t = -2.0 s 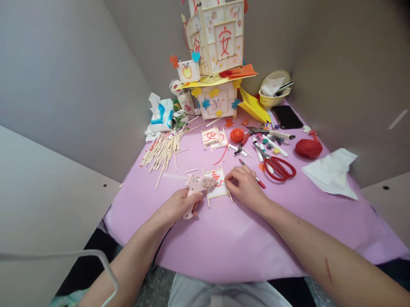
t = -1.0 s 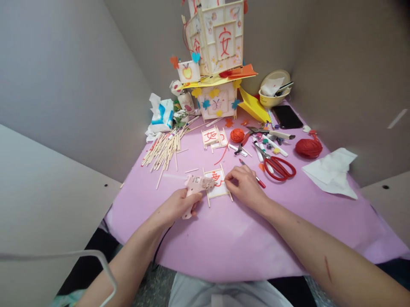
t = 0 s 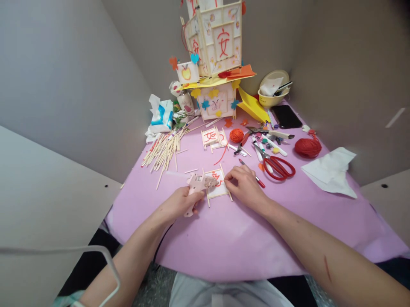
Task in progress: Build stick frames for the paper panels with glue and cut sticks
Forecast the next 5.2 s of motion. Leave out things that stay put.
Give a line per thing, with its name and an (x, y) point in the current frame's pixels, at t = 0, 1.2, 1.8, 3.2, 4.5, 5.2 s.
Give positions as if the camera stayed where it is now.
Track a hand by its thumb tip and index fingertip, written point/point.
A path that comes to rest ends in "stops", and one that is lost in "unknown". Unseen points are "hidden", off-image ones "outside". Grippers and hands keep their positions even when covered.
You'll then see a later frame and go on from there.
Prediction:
pink hot glue gun: (197, 186) (196, 187) (196, 187) (135, 192) stops
short red yarn piece: (222, 181) (222, 181) (222, 181) (218, 183) (213, 184) (213, 183)
left hand: (205, 194)/(201, 203) (204, 195)/(198, 203) (203, 196)/(199, 204) (146, 192)/(133, 188) (203, 188)/(213, 185) (205, 185)/(215, 184)
right hand: (227, 181)/(227, 184) (227, 181)/(227, 184) (227, 181)/(227, 184) (225, 180)/(223, 183) (216, 180)/(219, 183) (215, 182)/(218, 184)

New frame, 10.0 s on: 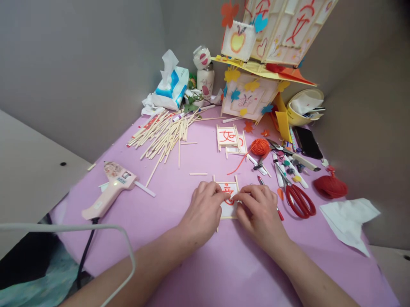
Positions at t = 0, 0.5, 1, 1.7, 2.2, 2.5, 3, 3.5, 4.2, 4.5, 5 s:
red-handled scissors: (294, 194) (294, 194) (294, 194) (294, 194) (294, 194) (294, 194) (286, 183) (287, 187) (277, 196) (263, 200) (260, 199)
short red yarn piece: hidden hidden hidden hidden hidden hidden (235, 174) (233, 167) (229, 163) (229, 166) (230, 168)
left hand: (214, 204)/(233, 199) (214, 205)/(233, 202) (212, 200)/(226, 187) (214, 201)/(227, 187) (213, 202)/(227, 187) (216, 191)/(221, 185) (228, 172)/(231, 171) (227, 166)/(229, 167) (222, 168)/(225, 158) (225, 169)/(224, 158) (228, 172)/(228, 160)
right hand: (240, 204)/(233, 201) (240, 204)/(233, 202) (240, 202)/(230, 201) (241, 205)/(233, 204) (242, 204)/(234, 204) (265, 186)/(262, 185) (294, 198)/(291, 200) (304, 197)/(300, 193) (290, 213)/(285, 197) (264, 214)/(267, 213) (258, 210)/(265, 211)

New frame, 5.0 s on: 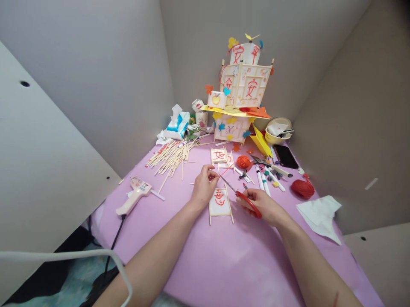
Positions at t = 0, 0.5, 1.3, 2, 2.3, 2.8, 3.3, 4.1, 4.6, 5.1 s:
short red yarn piece: (218, 175) (217, 178) (215, 189) (213, 189) (216, 196) (215, 196) (215, 196) (215, 197) (213, 188) (214, 192)
left hand: (216, 178)/(215, 169) (217, 180)/(213, 173) (213, 199)/(218, 191) (210, 198)/(215, 187) (211, 201)/(217, 187) (212, 201)/(218, 187) (214, 198)/(218, 188) (212, 198)/(216, 189) (210, 195)/(215, 186) (206, 197)/(215, 191)
right hand: (234, 199)/(243, 203) (241, 198)/(248, 200) (239, 198)/(240, 191) (232, 203)/(229, 201) (223, 199)/(221, 200) (219, 202)/(218, 201) (218, 200)/(218, 202) (217, 202)/(216, 203) (228, 196)/(226, 196) (231, 194)/(228, 194)

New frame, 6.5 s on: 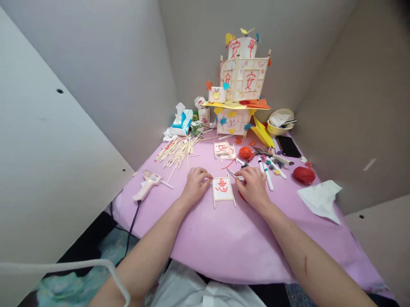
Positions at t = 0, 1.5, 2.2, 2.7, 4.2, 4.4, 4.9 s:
red-handled scissors: (242, 178) (243, 187) (238, 191) (238, 194) (251, 185) stops
short red yarn piece: (212, 178) (214, 175) (211, 167) (211, 168) (225, 183) stops
left hand: (210, 180)/(213, 179) (214, 174)/(213, 176) (211, 166)/(204, 159) (212, 167)/(206, 161) (225, 183)/(221, 174) stops
right hand: (238, 178)/(236, 177) (248, 188)/(249, 189) (232, 194)/(235, 187) (233, 193)/(234, 193) (227, 184)/(226, 183) (227, 184)/(226, 185) (228, 184)/(228, 186)

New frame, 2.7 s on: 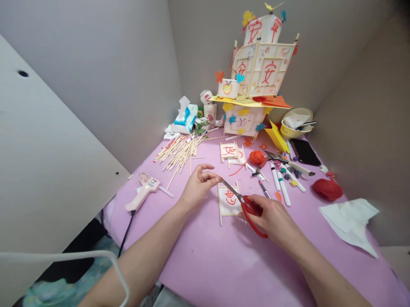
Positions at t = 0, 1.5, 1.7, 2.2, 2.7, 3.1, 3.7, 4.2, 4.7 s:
pink hot glue gun: (144, 190) (144, 190) (144, 190) (144, 190) (144, 190) (145, 189) (200, 204) (208, 208) (208, 208)
red-handled scissors: (247, 206) (259, 193) stops
short red yarn piece: (220, 178) (236, 199) (235, 200) (236, 200) (241, 199) (239, 199) stops
left hand: (222, 178)/(213, 169) (237, 199)/(232, 186) (236, 200)/(232, 187) (235, 198)/(231, 185) (169, 198)/(165, 188) (146, 198)/(141, 187) (208, 211)/(207, 212) (215, 215)/(211, 225) (214, 215)/(212, 224)
right hand: (245, 211)/(246, 210) (239, 200)/(238, 198) (239, 201)/(237, 201) (240, 200)/(239, 202) (243, 199)/(243, 202) (243, 200)/(242, 203) stops

